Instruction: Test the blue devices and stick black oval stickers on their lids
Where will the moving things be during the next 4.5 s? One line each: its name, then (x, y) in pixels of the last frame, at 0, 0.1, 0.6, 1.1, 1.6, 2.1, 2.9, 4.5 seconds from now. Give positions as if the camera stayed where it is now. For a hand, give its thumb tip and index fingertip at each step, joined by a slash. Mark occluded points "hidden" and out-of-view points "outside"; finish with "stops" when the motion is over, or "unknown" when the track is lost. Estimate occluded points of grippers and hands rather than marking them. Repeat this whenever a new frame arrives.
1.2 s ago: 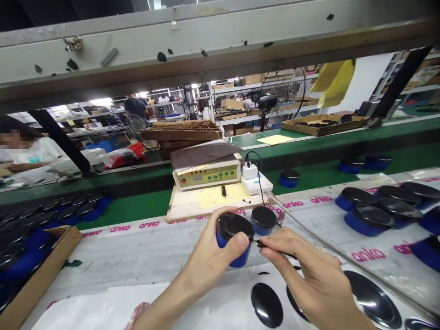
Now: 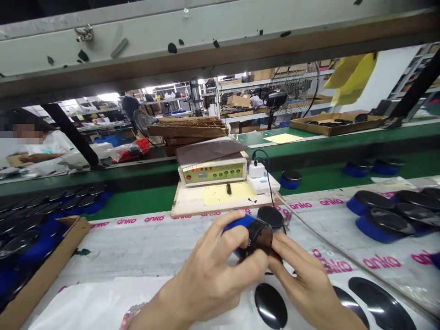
blue device with black lid: (249, 237) (248, 241) (203, 195) stops
blue device with black lid: (270, 219) (270, 219) (270, 219) (265, 232) (261, 238) (257, 260) (219, 221) (225, 240)
black charging cable: (276, 211) (287, 223) (293, 223) (294, 207) (290, 211) (285, 214) (302, 217) (282, 219)
left hand: (251, 258)/(267, 253) (251, 261)/(265, 229) (229, 237)/(225, 200) (270, 216)/(265, 204) (287, 252)/(257, 211) (267, 280)/(289, 287) (226, 230)/(223, 203) (232, 250)/(229, 216)
right hand: (267, 254)/(255, 246) (265, 255)/(254, 252) (308, 213)/(297, 202) (299, 235)/(287, 232) (283, 247)/(275, 244) (276, 264)/(269, 275) (340, 213)/(335, 220) (274, 174)/(278, 176)

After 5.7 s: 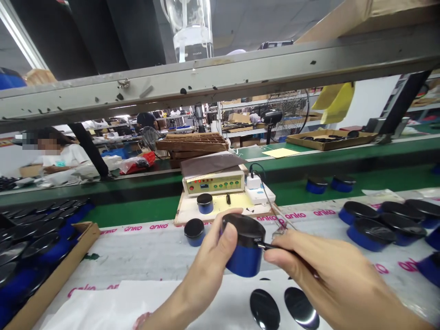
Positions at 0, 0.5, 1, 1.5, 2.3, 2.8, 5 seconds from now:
blue device with black lid: (243, 245) (249, 243) (255, 242) (219, 219) (211, 225) stops
blue device with black lid: (316, 185) (316, 185) (316, 185) (316, 185) (243, 239) (234, 231) (237, 229)
blue device with black lid: (343, 184) (343, 184) (343, 184) (343, 184) (343, 184) (343, 184) (298, 190)
black charging cable: (266, 213) (266, 214) (262, 216) (269, 208) (260, 191) (265, 197) (299, 207)
left hand: (229, 222)/(241, 214) (276, 273)/(260, 222) (263, 260)/(275, 267) (226, 230)/(228, 204) (234, 211)/(245, 211) (237, 218)/(235, 206) (248, 230)/(248, 218)
right hand: (272, 253)/(286, 273) (271, 253)/(268, 261) (278, 260)/(275, 267) (279, 204)/(283, 213) (255, 220)/(255, 230) (264, 234)/(272, 252) (294, 177)/(297, 176)

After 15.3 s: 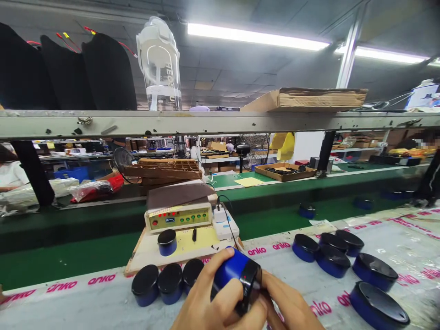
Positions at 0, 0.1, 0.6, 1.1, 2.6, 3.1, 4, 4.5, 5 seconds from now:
blue device with black lid: (146, 284) (146, 284) (146, 284) (146, 284) (146, 284) (146, 284) (146, 284) (147, 284) (142, 275)
blue device with black lid: (237, 278) (238, 276) (239, 258) (246, 273) hidden hidden (233, 266) (181, 242) (158, 246)
blue device with black lid: (305, 247) (305, 247) (305, 247) (288, 239) (241, 269) (244, 280) (254, 302) stops
black charging cable: (230, 229) (231, 230) (276, 266) (270, 252) (227, 222) (229, 224) (232, 227) (237, 231) (208, 239)
left hand: (234, 293)/(267, 305) (234, 293)/(262, 304) (244, 280)/(246, 239) (264, 275)/(260, 242) (249, 294)/(280, 290) (260, 321)/(251, 247) (232, 323)/(222, 261) (160, 303)/(162, 262) (151, 295)/(150, 268)
right hand: (260, 296)/(251, 292) (262, 301)/(253, 293) (314, 268)/(308, 277) (282, 242)/(293, 242) (260, 280)/(256, 287) unknown

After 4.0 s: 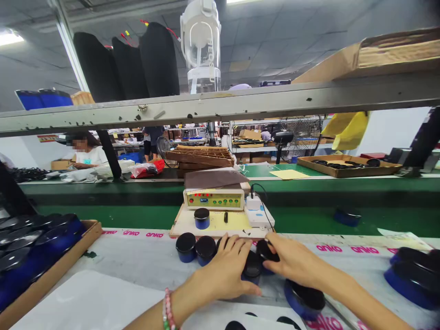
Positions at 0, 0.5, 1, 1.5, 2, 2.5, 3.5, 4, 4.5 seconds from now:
blue device with black lid: (186, 247) (187, 246) (185, 236) (189, 247) (140, 251) stops
blue device with black lid: (206, 249) (206, 249) (206, 249) (206, 249) (206, 249) (217, 261) (216, 258) (216, 258) hidden
blue device with black lid: (252, 266) (252, 266) (252, 266) (252, 266) (252, 266) (290, 269) (220, 218) stops
blue device with black lid: (267, 251) (215, 219) (201, 215) stops
blue device with black lid: (347, 217) (347, 217) (347, 217) (347, 217) (347, 217) (347, 217) (315, 213) (307, 202) (218, 242)
black charging cable: (267, 215) (273, 221) (244, 220) (247, 229) (260, 228) (273, 227) (299, 252) (305, 239) hidden
left hand: (263, 300)/(255, 244) (197, 263)/(198, 233) (191, 254)/(190, 233) (190, 259)/(189, 237) (190, 264)/(191, 232) (227, 288)/(226, 240) (225, 256)/(225, 230) (238, 288)/(238, 249) (214, 226)/(234, 231)
right hand: (271, 258)/(270, 249) (212, 217)/(216, 215) (183, 245)/(190, 237) (185, 244)/(192, 239) (265, 254)/(269, 243) (280, 270)/(281, 253) (307, 205)/(314, 208) (300, 198)/(307, 200) unknown

